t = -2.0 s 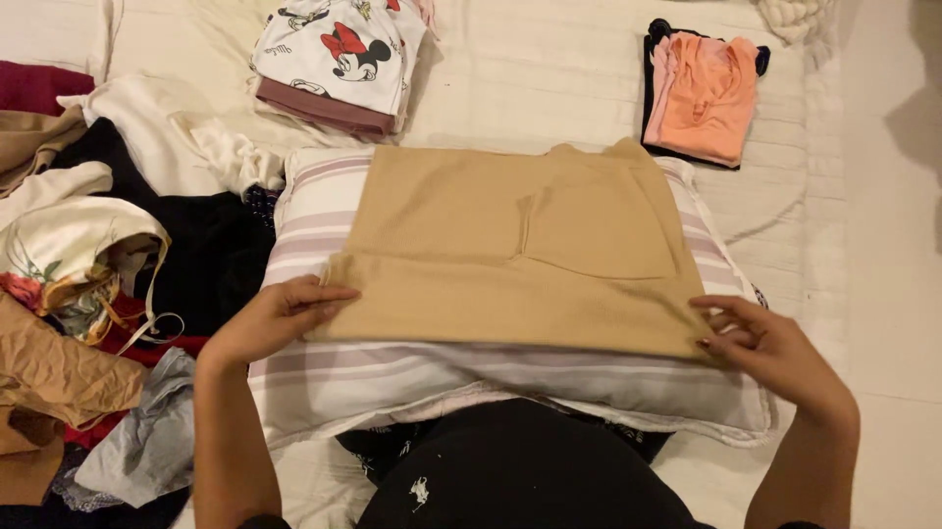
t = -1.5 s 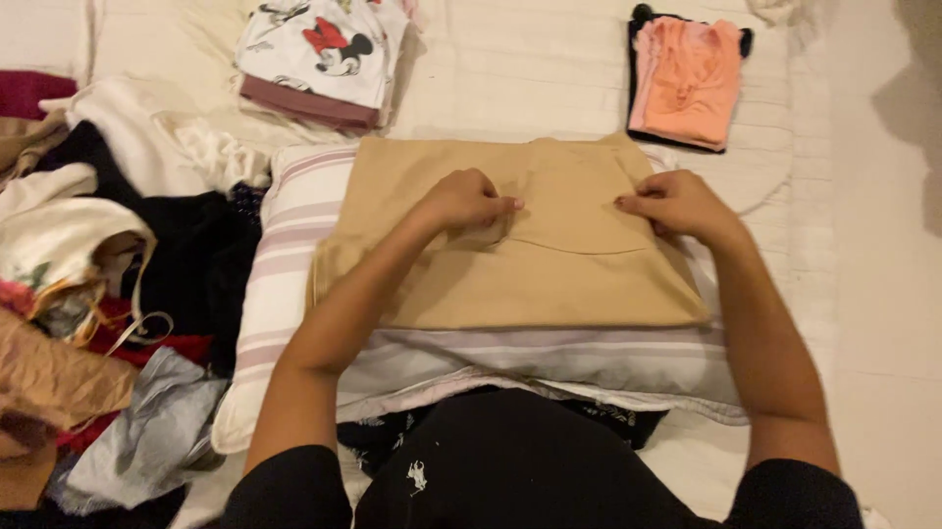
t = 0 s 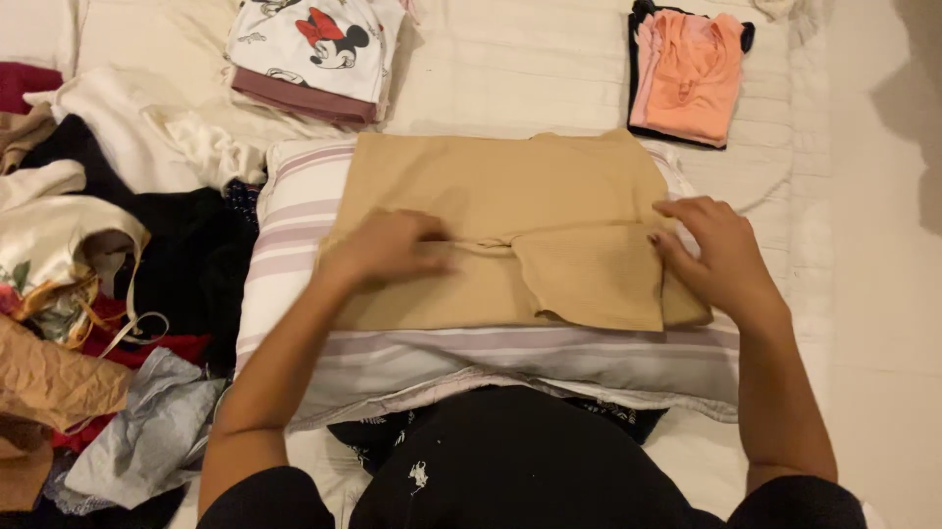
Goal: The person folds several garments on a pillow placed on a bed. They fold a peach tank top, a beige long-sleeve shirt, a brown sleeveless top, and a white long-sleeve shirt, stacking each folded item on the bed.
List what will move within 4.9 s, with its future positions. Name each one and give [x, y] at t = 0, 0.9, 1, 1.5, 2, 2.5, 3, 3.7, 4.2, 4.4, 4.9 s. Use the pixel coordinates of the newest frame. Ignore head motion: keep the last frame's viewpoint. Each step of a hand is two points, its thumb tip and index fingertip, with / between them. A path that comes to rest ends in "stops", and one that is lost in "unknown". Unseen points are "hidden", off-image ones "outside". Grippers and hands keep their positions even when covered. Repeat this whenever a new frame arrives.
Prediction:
beige T-shirt with black logo: [512, 235] [510, 233] [511, 234] [521, 246] [530, 250] [534, 255] [535, 259] [526, 256] stops
left hand: [452, 269]/[449, 242] [368, 324]/[384, 268] [353, 328]/[389, 287] [353, 343]/[391, 325] [519, 149]/[512, 135] [531, 134]/[525, 119] [534, 225]/[549, 211] [383, 169]/[381, 160] [341, 236]/[367, 215] [338, 226]/[364, 208] [379, 259]/[393, 248]
right hand: [655, 242]/[652, 220] [671, 321]/[672, 259] [666, 338]/[648, 280] [724, 335]/[672, 301] [651, 142]/[652, 163] [648, 137]/[649, 130] [696, 210]/[689, 197] [687, 222]/[665, 212] [685, 233]/[661, 210] [609, 235]/[598, 214] [621, 247]/[625, 239]

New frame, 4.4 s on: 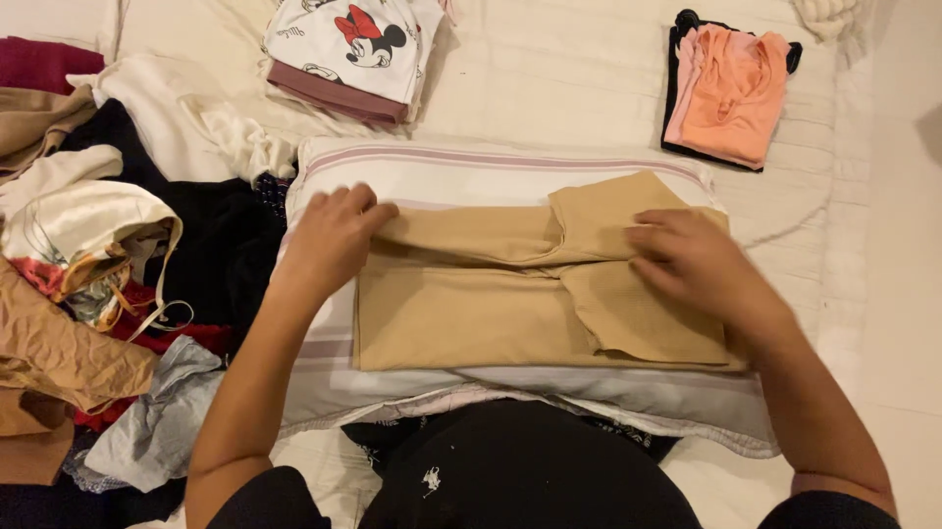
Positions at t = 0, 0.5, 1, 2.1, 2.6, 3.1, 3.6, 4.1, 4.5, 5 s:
left hand: [363, 233]/[390, 217] [402, 270]/[417, 259] [545, 286]/[554, 271] [597, 268]/[588, 266] [576, 233]/[578, 209] [567, 232]/[574, 210] [559, 211]/[558, 209] [595, 274]/[587, 254] [593, 267]/[591, 257] [580, 279]/[560, 254]
right hand: [638, 261]/[628, 239] [649, 273]/[653, 265] [686, 297]/[698, 283] [715, 271]/[718, 242] [710, 241]/[711, 212] [722, 236]/[722, 217] [702, 204]/[701, 210] [699, 272]/[717, 269] [711, 266]/[722, 256] [723, 252]/[727, 233]

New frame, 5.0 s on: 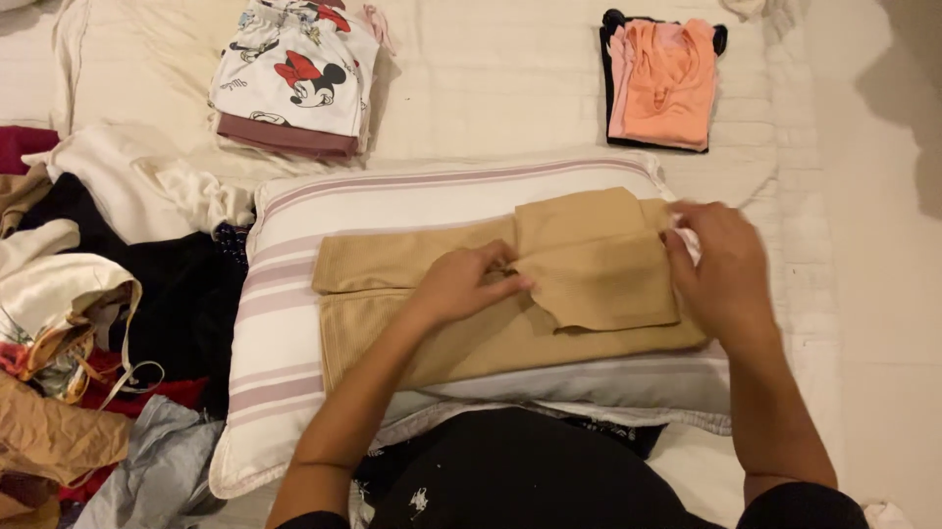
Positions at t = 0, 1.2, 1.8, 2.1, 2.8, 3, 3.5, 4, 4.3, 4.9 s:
beige T-shirt with black logo: [508, 291] [501, 292] [421, 298] [385, 316] [398, 303] [395, 305] [456, 226] [469, 260] [468, 275] [469, 278]
left hand: [529, 282]/[512, 260] [651, 346]/[626, 246] [437, 304]/[452, 255] [358, 339]/[380, 299] [386, 407]/[382, 381] [375, 399]/[357, 381] [391, 226]/[392, 216] [409, 304]/[396, 255] [406, 309]/[402, 276] [507, 182]/[506, 180]
right hand: [664, 236]/[664, 217] [662, 260]/[677, 256] [461, 282]/[436, 240] [363, 279]/[345, 256] [398, 242]/[416, 238] [402, 259]/[420, 248] [499, 207]/[503, 190] [530, 302]/[560, 227] [576, 299]/[568, 251] [547, 195]/[542, 184]

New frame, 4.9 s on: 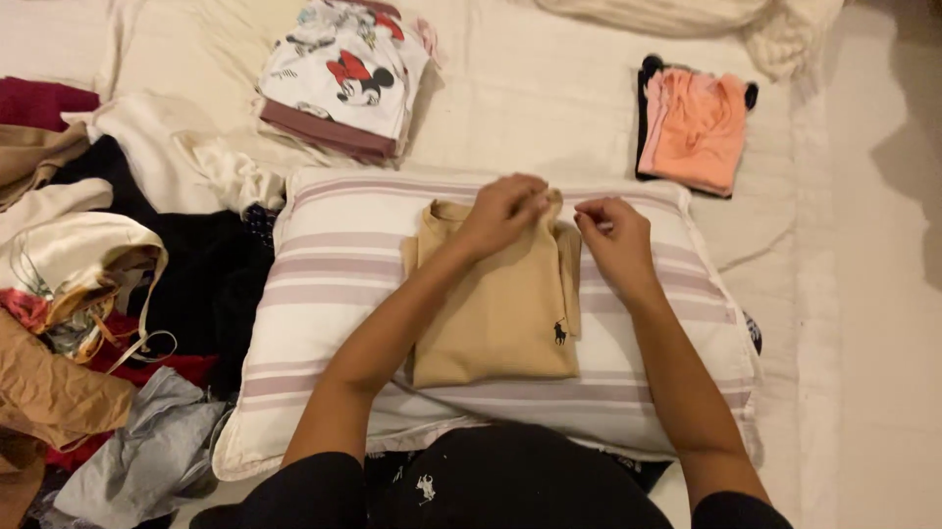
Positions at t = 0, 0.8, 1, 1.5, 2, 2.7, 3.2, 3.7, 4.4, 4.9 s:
beige T-shirt with black logo: [495, 291] [497, 287] [497, 292] [494, 276] [494, 279] [518, 259] [598, 79] [588, 112] [589, 117] [581, 113]
left hand: [545, 203]/[542, 202] [518, 189]/[519, 171] [519, 193]/[506, 161] [424, 181]/[420, 185] [424, 195]/[397, 191] [473, 236]/[464, 216] [558, 75]/[553, 69] [552, 125]/[540, 116] [542, 75]/[536, 77] [554, 91]/[551, 67]
right hand: [579, 221]/[575, 209] [551, 219]/[508, 222] [561, 211]/[514, 222] [528, 232]/[529, 210] [540, 223]/[542, 203] [557, 245]/[556, 226] [639, 94]/[647, 69] [625, 145]/[636, 117] [543, 171]/[538, 135] [560, 153]/[562, 146]

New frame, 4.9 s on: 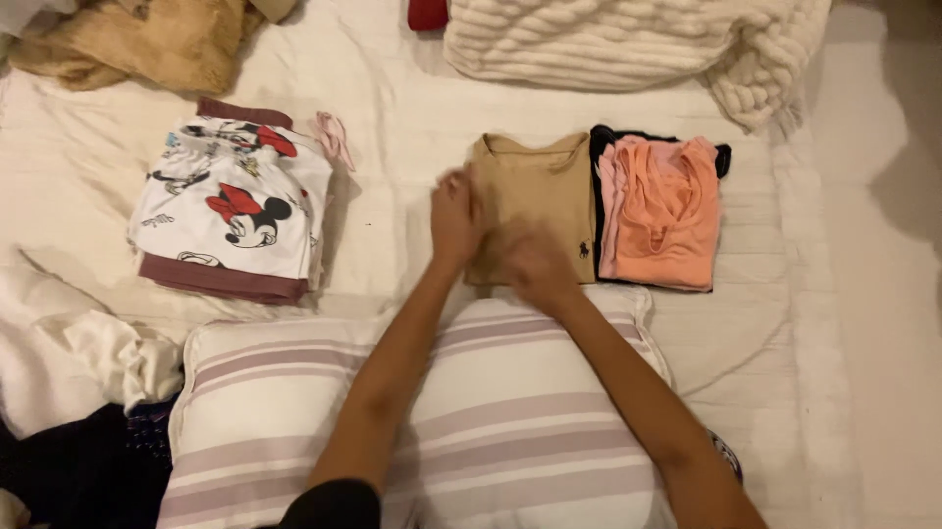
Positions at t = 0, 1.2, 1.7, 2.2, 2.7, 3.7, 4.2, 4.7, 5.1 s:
brown sleeveless top: outside outside outside outside [376, 481] [428, 445] [281, 522] [133, 462] [129, 404]
left hand: [477, 198]/[469, 169] outside outside outside outside [351, 524]/[349, 490] outside outside outside
right hand: [495, 270]/[497, 259] outside outside outside [450, 346]/[439, 315] [397, 335]/[402, 325] outside/[451, 464] [319, 388]/[300, 324] [267, 433]/[212, 388]

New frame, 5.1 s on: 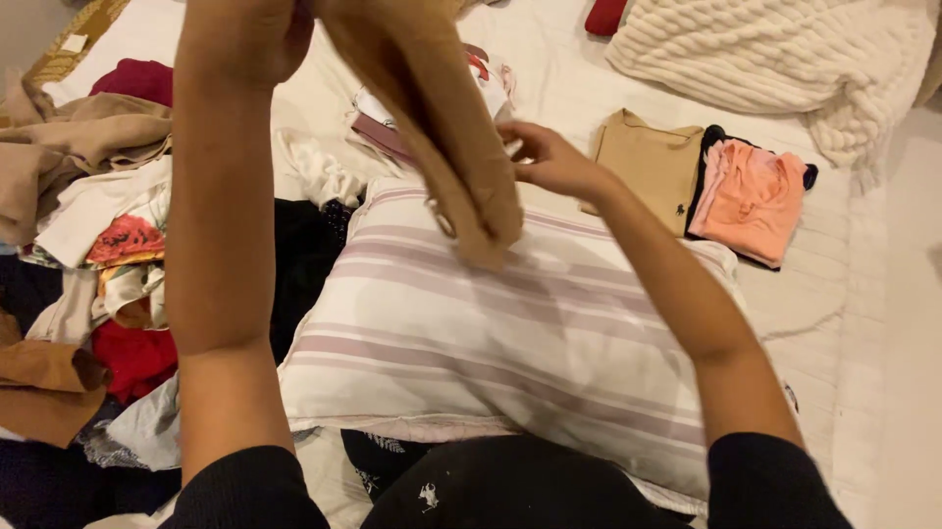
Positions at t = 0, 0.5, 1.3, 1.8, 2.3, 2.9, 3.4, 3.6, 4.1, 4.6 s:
brown sleeveless top: [434, 125] [424, 118] [576, 253] [571, 282] [567, 276] [567, 259] [571, 255] [576, 241] [560, 245] [563, 237]
left hand: [331, 69]/[315, 82] [349, 6]/[345, 5] [440, 293]/[449, 289] [441, 345]/[450, 336] [462, 294]/[466, 293] [459, 284]/[476, 255] [445, 281]/[468, 269] [438, 262]/[461, 258] [442, 271]/[463, 251] [435, 226]/[454, 205]
right hand: [503, 171]/[489, 127] [555, 92]/[556, 65] [770, 339]/[780, 347] [740, 399]/[714, 378] [734, 323]/[723, 322] [687, 324]/[699, 284] [702, 313]/[719, 274] [746, 294]/[771, 254] [651, 306]/[670, 238] [681, 252]/[685, 230]

